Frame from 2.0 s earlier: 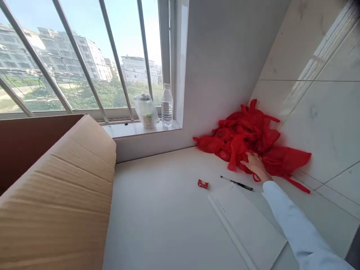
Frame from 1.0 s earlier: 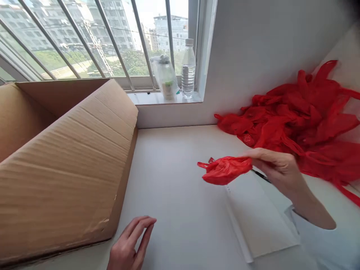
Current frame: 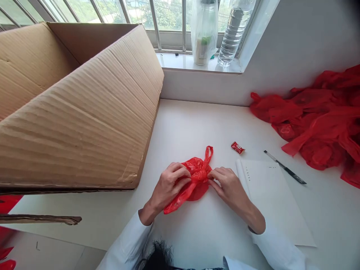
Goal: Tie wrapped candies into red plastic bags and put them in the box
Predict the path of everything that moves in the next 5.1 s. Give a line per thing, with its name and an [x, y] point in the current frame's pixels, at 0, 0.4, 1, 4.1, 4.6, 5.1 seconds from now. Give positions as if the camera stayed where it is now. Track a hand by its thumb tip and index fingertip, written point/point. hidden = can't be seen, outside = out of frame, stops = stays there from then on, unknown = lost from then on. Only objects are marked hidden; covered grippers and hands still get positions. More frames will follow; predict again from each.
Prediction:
red plastic bag of candies: [195, 178] [199, 178] [200, 178] [207, 212] [199, 203] [212, 217]
left hand: [190, 176]/[188, 181] [173, 196]/[176, 184] [164, 180]/[174, 168] [184, 231]/[193, 242] unknown
right hand: [211, 178]/[211, 181] [229, 188]/[219, 173] [250, 166]/[245, 167] unknown

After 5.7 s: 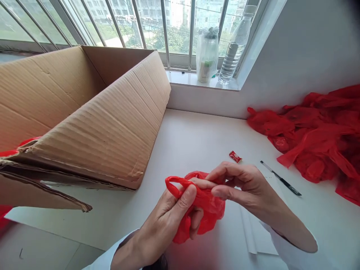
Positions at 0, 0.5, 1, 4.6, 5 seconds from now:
red plastic bag of candies: [201, 204] [193, 196] [193, 196] hidden hidden
red plastic bag of candies: hidden hidden hidden [263, 187] [196, 180]
left hand: [197, 185]/[216, 191] [202, 227]/[206, 234] [189, 210]/[180, 203] [182, 201]/[186, 204] [190, 188]/[194, 179]
right hand: [211, 189]/[207, 186] [212, 238]/[210, 233] [203, 180]/[184, 188] [277, 190]/[285, 194] [217, 179]/[212, 175]

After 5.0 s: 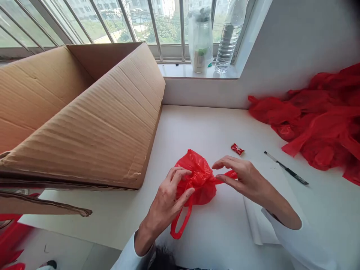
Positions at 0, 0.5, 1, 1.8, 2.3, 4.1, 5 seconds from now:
red plastic bag of candies: [196, 178] [192, 176] [194, 180] [199, 181] [199, 188] [192, 190] [190, 192]
left hand: [190, 187]/[194, 177] [185, 183]/[201, 170] [184, 171]/[187, 175] [182, 175]/[184, 179] [186, 186]/[191, 171] [150, 195]/[159, 173] [149, 212]/[155, 187]
right hand: [217, 176]/[212, 172] [205, 177]/[201, 180] [216, 169]/[213, 174] [220, 164]/[219, 166] [223, 211]/[216, 214] [211, 194]/[195, 183] [210, 183]/[213, 193]

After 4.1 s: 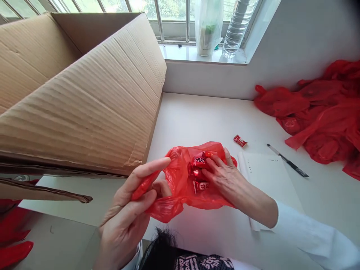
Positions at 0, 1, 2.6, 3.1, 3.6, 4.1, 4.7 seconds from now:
red plastic bag of candies: [194, 178] [192, 181] [198, 184] [189, 189] [173, 199] [190, 197] [179, 187]
orange-red wrapped candy: [211, 154] hidden [247, 148] stops
left hand: [152, 182]/[162, 160] [151, 199]/[156, 174] [129, 194]/[131, 177] unknown
right hand: [211, 183]/[196, 172] [211, 172]/[213, 182] [257, 182]/[233, 178] unknown

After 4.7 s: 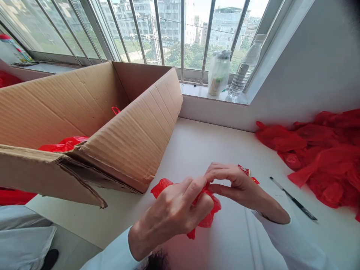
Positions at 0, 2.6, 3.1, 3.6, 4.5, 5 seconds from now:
red plastic bag of candies: [329, 192] [329, 192] [329, 192] [265, 191] [201, 188] [205, 191]
right hand: [207, 188]/[198, 190] [281, 142]/[283, 138] unknown

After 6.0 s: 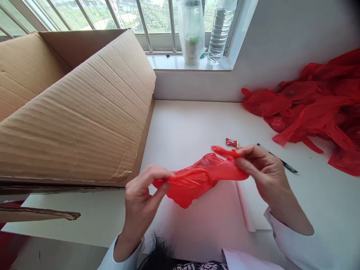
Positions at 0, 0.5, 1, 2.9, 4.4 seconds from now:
red plastic bag of candies: [197, 178] [203, 182] [202, 182] [201, 176] [210, 179]
left hand: [173, 179]/[176, 180] [174, 216]/[175, 229] [170, 215]/[172, 215] [188, 183]/[201, 176] [180, 201]/[189, 192]
right hand: [234, 161]/[234, 161] [286, 173]/[305, 159] [229, 187]/[219, 176] [226, 163]/[217, 167] [239, 145]/[234, 142]

